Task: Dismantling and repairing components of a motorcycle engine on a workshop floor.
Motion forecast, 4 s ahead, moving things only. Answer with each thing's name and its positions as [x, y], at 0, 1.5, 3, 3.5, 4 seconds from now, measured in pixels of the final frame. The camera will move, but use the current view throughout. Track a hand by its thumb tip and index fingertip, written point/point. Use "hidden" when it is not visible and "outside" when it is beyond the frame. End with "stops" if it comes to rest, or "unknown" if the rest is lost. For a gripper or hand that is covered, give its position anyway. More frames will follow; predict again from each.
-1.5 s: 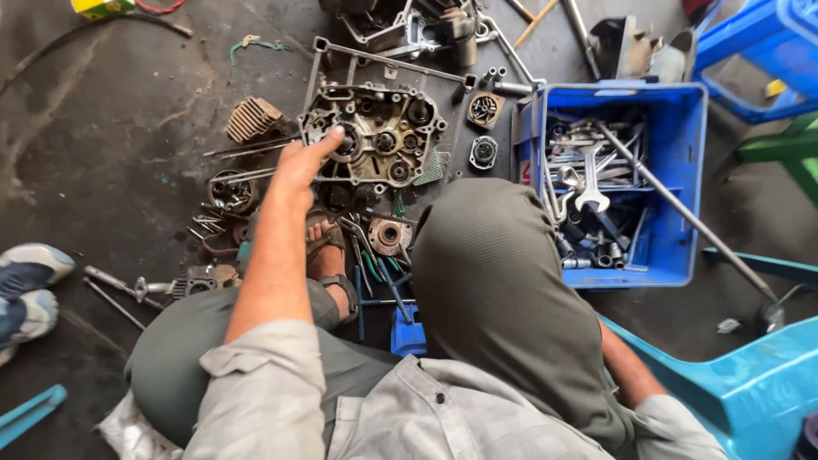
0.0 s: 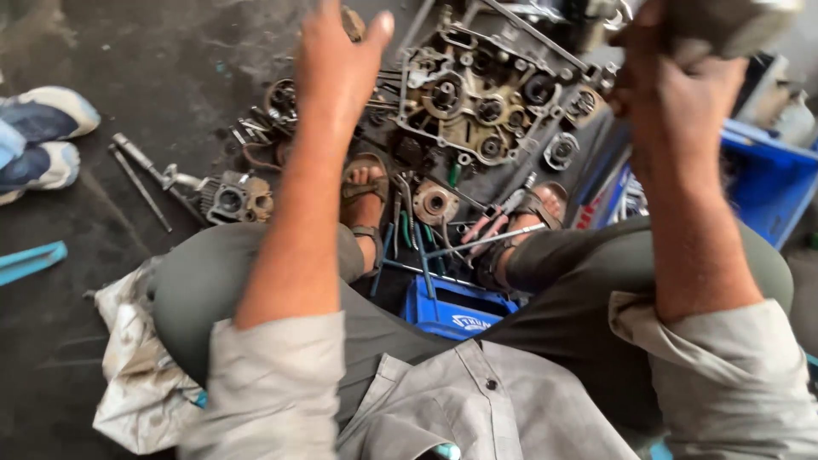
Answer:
engine crankcase with long studs: [476, 97] [476, 97] [466, 80] [491, 84] [484, 81]
steel-handled hammer: [690, 64] [574, 77] [528, 140] [513, 165] [538, 157]
left hand: [393, 29]/[348, 17] [277, 47]/[270, 69] outside/[314, 2] outside/[323, 2] outside/[322, 4]
right hand: [636, 13]/[636, 33] [530, 28]/[543, 28] [528, 97]/[518, 115] [521, 131]/[512, 130] [542, 120]/[536, 131]

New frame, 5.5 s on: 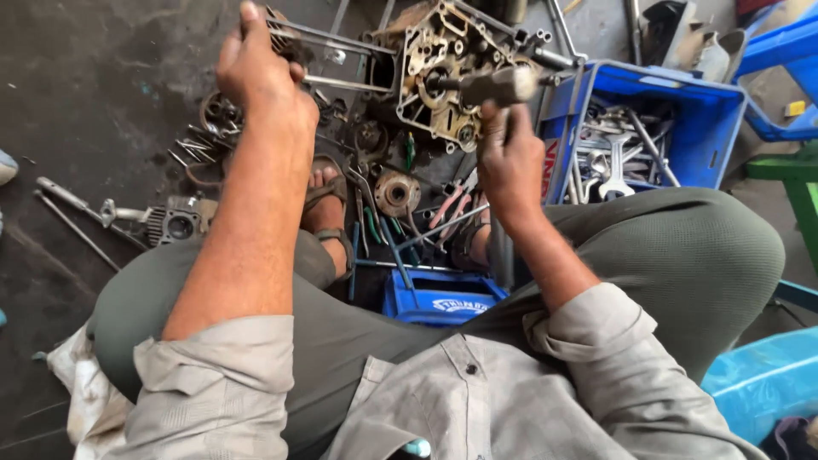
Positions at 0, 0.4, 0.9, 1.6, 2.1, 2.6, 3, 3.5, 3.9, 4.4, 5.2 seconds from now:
engine crankcase with long studs: [450, 74] [449, 72] [445, 76] [427, 76] [452, 80] [427, 67] [420, 61] [416, 60] [429, 67] [414, 72] [409, 73]
steel-handled hammer: [498, 143] [519, 141] [505, 144] [532, 169] [752, 116] [759, 59] [728, 35] [622, 31] [608, 31] [565, 59] [555, 65]
left hand: [248, 0]/[269, 12] [251, 6]/[268, 16] [242, 4]/[263, 22] [233, 28]/[238, 35] [404, 32]/outside [475, 144]/[467, 116] [459, 134]/[454, 108] [461, 132]/[457, 111] [464, 135]/[449, 130] [429, 104]/[424, 143] [405, 128]/[428, 144]
right hand: [495, 103]/[497, 115] [510, 103]/[507, 115] [494, 102]/[497, 113] [553, 113]/[549, 131] [748, 55]/[757, 68] [698, 27]/outside [688, 13]/outside [582, 39]/outside [570, 32]/outside [529, 67]/[571, 12] [520, 72]/[561, 15]

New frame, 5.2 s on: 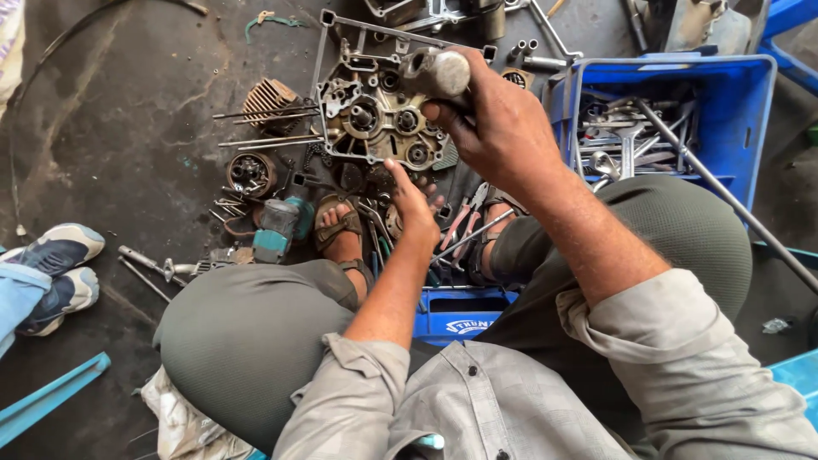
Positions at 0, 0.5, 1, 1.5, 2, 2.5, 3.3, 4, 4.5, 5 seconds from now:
engine crankcase with long studs: [383, 112] [383, 112] [385, 112] [384, 114] [380, 117] [373, 116] [375, 118] [373, 111] [366, 119] [376, 124]
steel-handled hammer: [454, 96] [448, 103] [451, 99] [448, 102] [437, 117] [431, 102] [418, 102] [431, 80] [404, 126] [417, 124]
left hand: [385, 162]/[417, 171] [412, 176]/[423, 175] [419, 178]/[419, 178] [421, 155]/[419, 153] [410, 146]/[417, 143] [371, 156]/[394, 171] [364, 170]/[390, 156] [364, 172]/[389, 161] [367, 173]/[388, 166] [369, 175]/[395, 160]
right hand: [425, 108]/[444, 54] [419, 115]/[436, 63] [421, 112]/[439, 64] [418, 117]/[438, 68] [411, 133]/[431, 91] [405, 103]/[424, 70] [392, 105]/[398, 54] [391, 77]/[402, 38] [383, 115]/[386, 83] [393, 122]/[392, 84]

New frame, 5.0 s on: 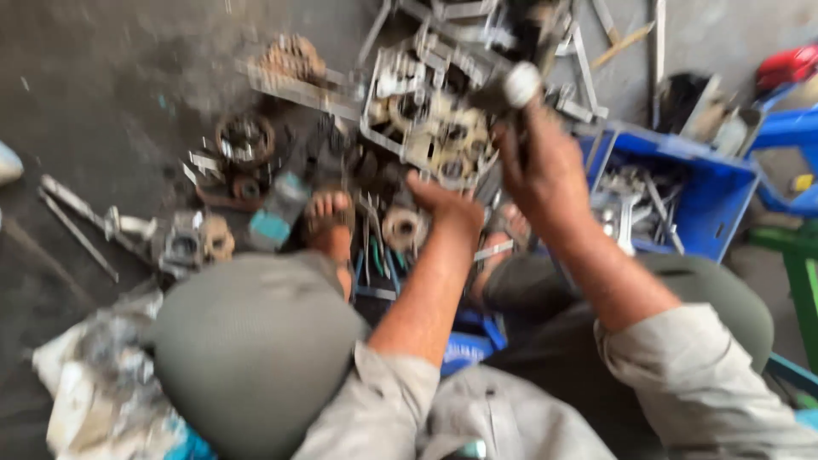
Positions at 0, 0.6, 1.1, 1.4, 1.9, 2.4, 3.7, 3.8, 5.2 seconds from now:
engine crankcase with long studs: [428, 115] [438, 109] [436, 105] [431, 106] [431, 106] [439, 111] [468, 123] stops
steel-handled hammer: [524, 138] [534, 133] [583, 151] [644, 156] [733, 171] [758, 154] [553, 196] [550, 201] [528, 193]
left hand: [410, 165]/[431, 157] [409, 160]/[419, 181] [410, 143]/[422, 154] [419, 139]/[418, 152] [426, 136]/[417, 151] [374, 68]/[355, 75] [446, 64]/[406, 63] stops
right hand: [500, 127]/[513, 89] [505, 106]/[517, 71] [534, 106]/[562, 59] [584, 106]/[610, 65] [674, 72]/[662, 70] [690, 61]/[721, 12] [509, 163]/[536, 127] [509, 166]/[536, 132] [495, 166]/[509, 145]

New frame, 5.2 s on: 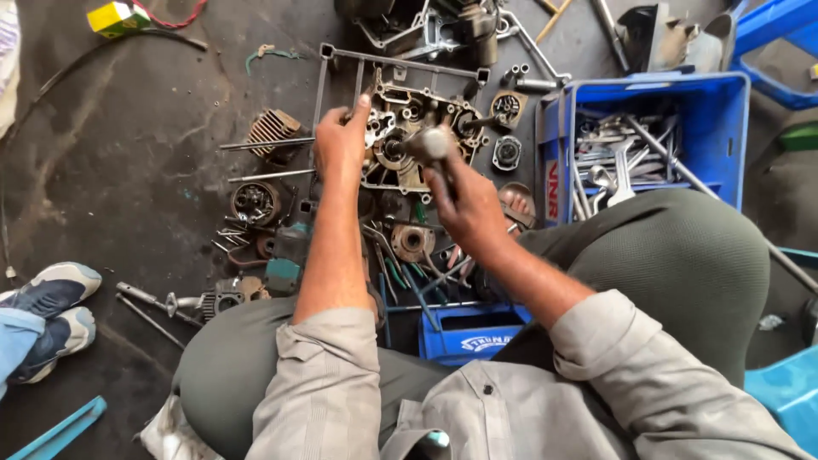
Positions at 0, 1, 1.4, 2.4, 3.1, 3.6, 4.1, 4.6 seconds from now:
engine crankcase with long studs: [415, 141] [412, 137] [408, 134] [403, 141] [398, 139] [396, 135] [395, 138] [409, 134]
steel-handled hammer: [452, 185] [471, 181] [503, 157] [504, 241] [470, 256] [463, 239] stops
left hand: [368, 93]/[347, 106] [354, 93]/[351, 126] [349, 89]/[350, 125] [337, 97]/[335, 117] [334, 96]/[334, 113] [327, 99]/[338, 114] [326, 102]/[334, 117] [333, 105]/[337, 114]
right hand: [431, 170]/[439, 146] [455, 165]/[470, 131] [479, 138]/[494, 108] [492, 220]/[503, 224] [461, 261]/[486, 237] [477, 171]/[484, 162] [514, 108]/[526, 71] [461, 84]/[445, 75]

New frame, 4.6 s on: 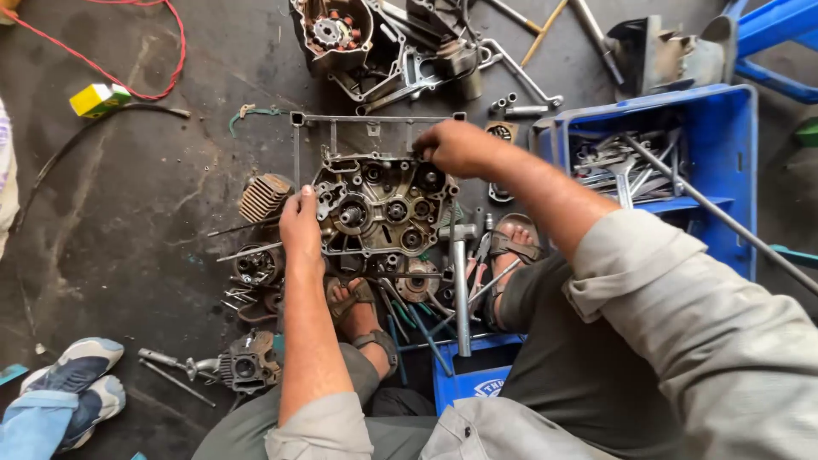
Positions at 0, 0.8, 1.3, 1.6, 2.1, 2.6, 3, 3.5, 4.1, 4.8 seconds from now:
engine crankcase with long studs: [383, 207] [383, 214] [386, 214] [388, 221] [384, 222] [383, 226] [376, 223] stops
steel-handled hammer: [460, 273] [460, 273] [460, 273] [460, 273] [460, 273] [458, 294] [466, 272] [500, 181] [474, 177] [476, 164]
left hand: [306, 188]/[314, 191] [311, 189]/[312, 191] [313, 184]/[316, 187] [307, 182]/[313, 191] [296, 185]/[310, 200] [295, 185]/[307, 203] [289, 183]/[301, 197] [284, 186]/[298, 198] [285, 174]/[300, 190] [284, 175]/[300, 187]
right hand: [428, 158]/[414, 147] [412, 170]/[417, 170] [402, 172]/[424, 167] [417, 154]/[420, 141] [480, 261]/[472, 266] [454, 274]/[458, 278] [453, 259]/[454, 276] [485, 163]/[478, 157] [454, 163]/[450, 163] [446, 158]/[447, 155]

